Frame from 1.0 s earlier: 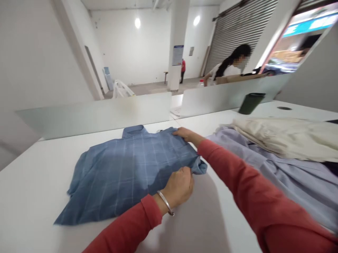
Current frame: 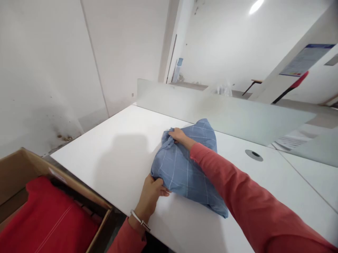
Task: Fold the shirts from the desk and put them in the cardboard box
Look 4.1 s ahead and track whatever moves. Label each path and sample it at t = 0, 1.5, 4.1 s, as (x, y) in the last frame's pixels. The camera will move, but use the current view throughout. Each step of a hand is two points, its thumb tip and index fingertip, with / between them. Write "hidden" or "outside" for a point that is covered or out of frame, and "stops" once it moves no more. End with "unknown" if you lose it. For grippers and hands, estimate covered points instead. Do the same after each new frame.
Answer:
blue checked shirt: (189, 170) (197, 158) (40, 205)
left hand: (164, 180)/(164, 177) (166, 165)/(164, 168) outside

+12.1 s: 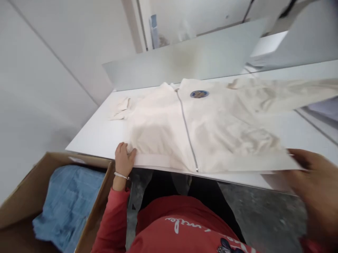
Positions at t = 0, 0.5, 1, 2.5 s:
cream zip-up jacket: (193, 126) (187, 131) (189, 133) (176, 125)
left hand: (135, 149)/(130, 144) (128, 158)/(129, 149) (150, 161)/(150, 149) (229, 98)/(220, 95)

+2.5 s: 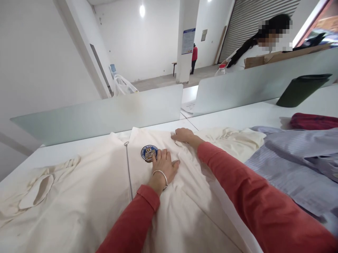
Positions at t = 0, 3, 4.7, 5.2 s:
cream zip-up jacket: (129, 197) (128, 215) (137, 205) (134, 221)
left hand: (177, 160)/(169, 152) (115, 145)/(123, 149) (43, 189)/(43, 187) outside
right hand: (175, 134)/(178, 133) (127, 180)/(123, 167) (141, 186)/(142, 172) (139, 186)/(140, 172)

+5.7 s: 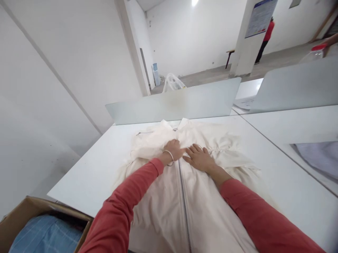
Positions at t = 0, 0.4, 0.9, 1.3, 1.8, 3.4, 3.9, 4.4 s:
cream zip-up jacket: (181, 179) (182, 181) (182, 181) (182, 181) (182, 181) hidden (190, 158) (190, 170)
left hand: (187, 147)/(180, 143) (158, 144)/(158, 138) (156, 151)/(154, 145) (155, 151)/(153, 145) (109, 221)/(117, 197) unknown
right hand: (184, 157)/(184, 151) (184, 157)/(186, 156) (183, 145)/(184, 138) (181, 152)/(183, 143) outside unknown

